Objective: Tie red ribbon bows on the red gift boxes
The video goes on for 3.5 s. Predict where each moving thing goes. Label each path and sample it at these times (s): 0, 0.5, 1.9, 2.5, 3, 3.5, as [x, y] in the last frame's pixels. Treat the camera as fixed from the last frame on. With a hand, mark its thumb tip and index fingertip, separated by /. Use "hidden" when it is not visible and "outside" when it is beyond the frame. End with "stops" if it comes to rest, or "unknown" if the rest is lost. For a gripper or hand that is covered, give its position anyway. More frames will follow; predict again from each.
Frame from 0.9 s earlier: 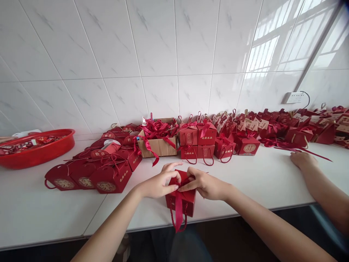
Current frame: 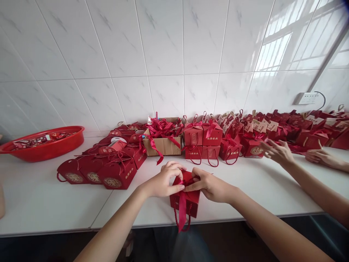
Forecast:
red gift box with cord handles: [185, 199] [185, 195] [188, 199] [191, 198] [188, 194] [208, 186]
red satin ribbon: [182, 192] [180, 191] [182, 186] [191, 180] [192, 181] [211, 172]
left hand: [183, 188]/[180, 186] [186, 177]/[182, 174] [190, 181]/[181, 185] [188, 181]/[184, 178] [157, 227]/[158, 213] [158, 226]/[158, 213]
right hand: [200, 185]/[182, 192] [198, 184]/[182, 190] [196, 174]/[204, 172] [204, 170]/[207, 171] [198, 222]/[216, 182] [218, 198]/[227, 165]

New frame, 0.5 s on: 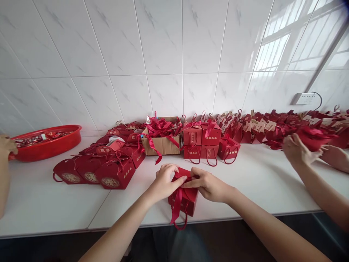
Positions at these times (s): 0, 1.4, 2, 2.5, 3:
red gift box with cord handles: [184, 195] [187, 199] [190, 197] [187, 194] [206, 185]
red satin ribbon: [179, 191] [181, 186] [190, 180] [191, 181] [210, 172]
left hand: [185, 177]/[181, 174] [189, 180]/[180, 185] [187, 181]/[182, 177] [155, 227]/[157, 213] [157, 226]/[157, 213]
right hand: [197, 184]/[180, 190] [195, 174]/[203, 172] [203, 170]/[206, 170] [196, 222]/[214, 181] [217, 197]/[226, 165]

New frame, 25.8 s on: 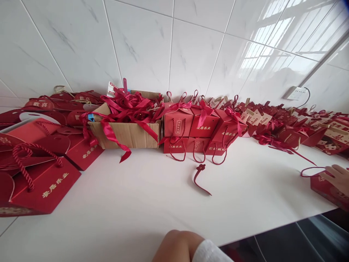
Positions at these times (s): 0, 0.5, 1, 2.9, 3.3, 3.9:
red gift box with gold emblem: [35, 182] [35, 182] [39, 189] [91, 231] outside [81, 242]
red satin ribbon: hidden hidden hidden hidden [173, 84] [138, 188]

